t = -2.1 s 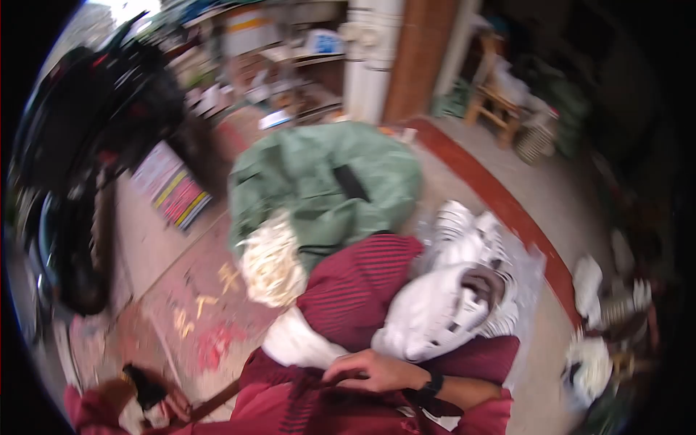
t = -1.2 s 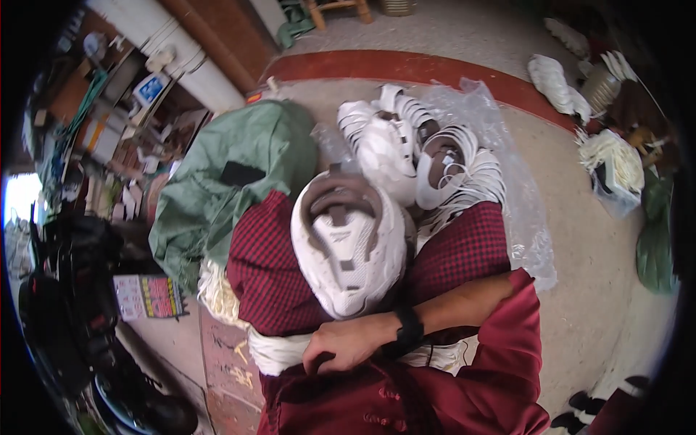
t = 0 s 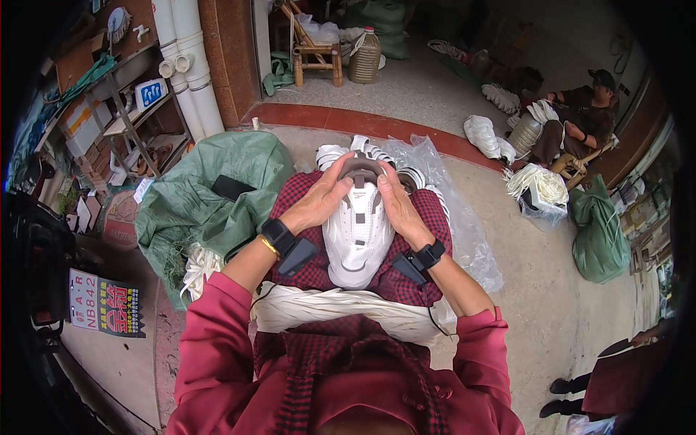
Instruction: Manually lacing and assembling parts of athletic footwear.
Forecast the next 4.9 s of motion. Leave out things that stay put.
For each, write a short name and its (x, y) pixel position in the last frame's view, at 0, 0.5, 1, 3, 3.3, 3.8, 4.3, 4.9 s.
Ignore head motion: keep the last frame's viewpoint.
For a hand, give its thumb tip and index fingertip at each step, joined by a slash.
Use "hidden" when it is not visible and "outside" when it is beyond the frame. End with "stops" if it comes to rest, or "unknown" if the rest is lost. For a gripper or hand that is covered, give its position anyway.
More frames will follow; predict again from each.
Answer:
flat white shoelace: hidden hidden (378, 298) (367, 247) (363, 236) (366, 231) stops
left hand: (349, 179)/(349, 149) (352, 168)/(349, 149) (331, 262)/(335, 260) (366, 258)/(360, 258) (355, 245)/(359, 226) stops
right hand: (382, 176)/(379, 164) (406, 172)/(393, 167) (387, 299)/(382, 293) (372, 252)/(367, 254) (372, 239)/(373, 236) (372, 234)/(376, 229) stops

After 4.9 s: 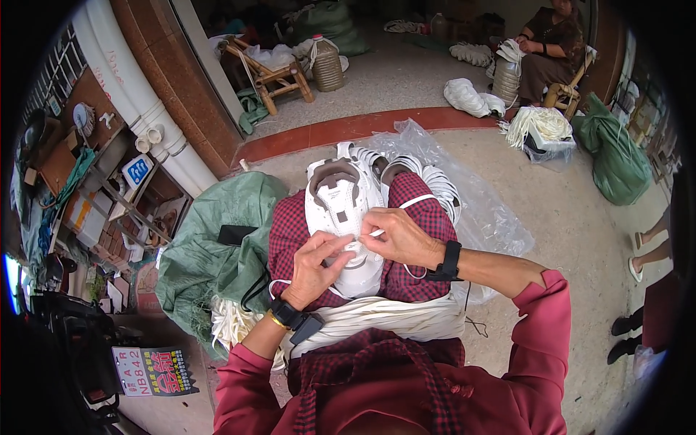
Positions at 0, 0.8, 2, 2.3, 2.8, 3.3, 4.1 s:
flat white shoelace: (363, 237) (360, 239) (371, 220) (421, 207) (427, 203) (346, 240) (356, 237)
left hand: (351, 257)/(351, 237) (345, 249)/(339, 236) (420, 284)/(456, 275) (422, 289)/(453, 266) (392, 279)/(396, 248) (310, 251)/(309, 260) (314, 253)/(313, 243)
right hand: (367, 239)/(373, 234) (369, 239)/(372, 234) (368, 190)/(358, 207) (355, 217)/(354, 219) (373, 231)/(367, 227) (381, 225)/(384, 223) (397, 236)/(391, 223)

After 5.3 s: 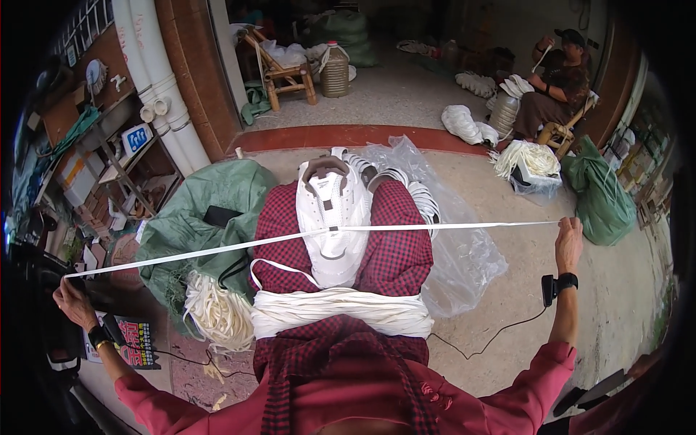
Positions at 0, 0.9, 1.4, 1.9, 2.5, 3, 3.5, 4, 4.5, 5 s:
flat white shoelace: (333, 228) (350, 235) (347, 240) (348, 234) (352, 238) (323, 228) (344, 228) (354, 252) (330, 222) (347, 222)
left hand: (67, 280)/(63, 275) (314, 229)/(317, 224) (314, 233)/(316, 228) (319, 234)/(317, 231) (320, 236)/(326, 215) (315, 230)/(321, 216) (310, 231)/(318, 223) (320, 219)/(315, 217) (323, 177)/(330, 186) (338, 195)/(344, 197)
right hand: (561, 222)/(561, 220) (357, 226)/(361, 227) (355, 237)/(353, 232) (352, 226)/(354, 222) (353, 221)/(340, 209) (364, 230)/(358, 215) (358, 223)/(350, 220) (347, 216)/(352, 215) (342, 190)/(343, 197) (344, 186)/(339, 192)

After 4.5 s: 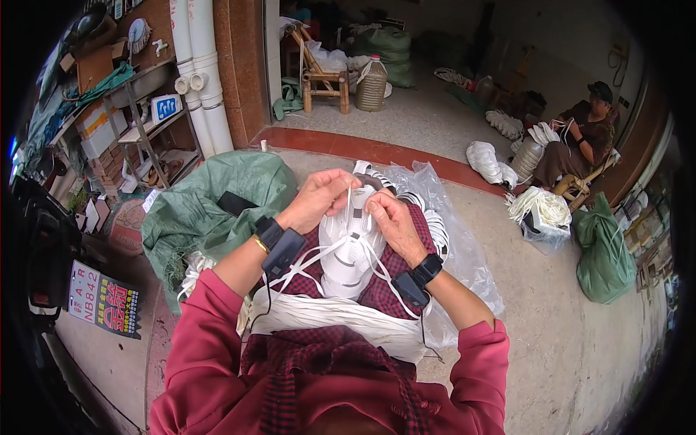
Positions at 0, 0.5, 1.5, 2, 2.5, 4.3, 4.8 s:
flat white shoelace: (350, 234) (366, 237) (356, 150) (352, 146) (352, 138) (403, 155) (357, 129)
left hand: (353, 189)/(358, 198) (363, 209)/(368, 213) outside outside outside outside outside
right hand: (368, 205)/(367, 212) (371, 202)/(365, 206) (351, 267)/(363, 207) (377, 259)/(375, 241) (372, 249)/(374, 242) (404, 184)/(379, 181) (363, 249)/(362, 239)

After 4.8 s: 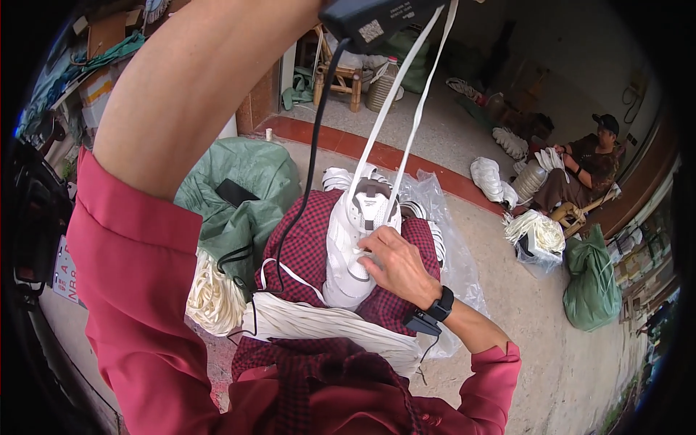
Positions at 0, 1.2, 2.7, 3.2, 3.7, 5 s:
flat white shoelace: (375, 136) (427, 142) hidden hidden (398, 72) (370, 194)
right hand: (366, 261)/(365, 250) (414, 220)/(415, 193) (357, 272)/(368, 219) (349, 246)/(357, 245) (363, 246)/(374, 245) (373, 195)/(383, 213)

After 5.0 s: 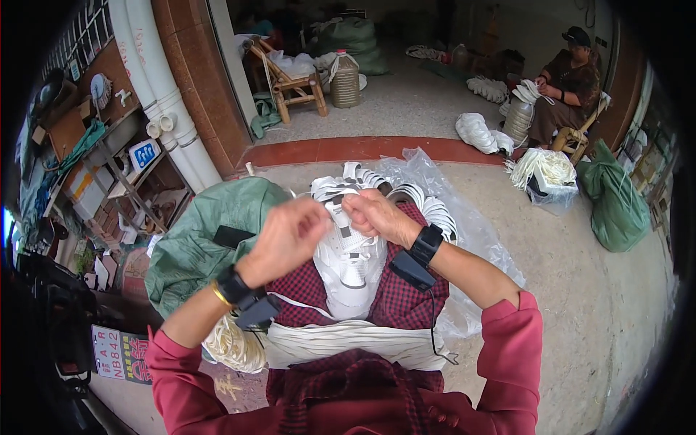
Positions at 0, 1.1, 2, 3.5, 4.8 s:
flat white shoelace: (343, 198) (340, 199) (366, 192) (329, 171) (420, 211)
left hand: (326, 218)/(321, 203) (357, 303)/(356, 274) (336, 227)/(327, 206) (326, 220)/(324, 211) (252, 228)/(265, 238)
right hand: (348, 197)/(363, 212) (340, 196)/(355, 217) (360, 173)/(364, 194) (346, 120)/(343, 165) (539, 163)/(533, 185)

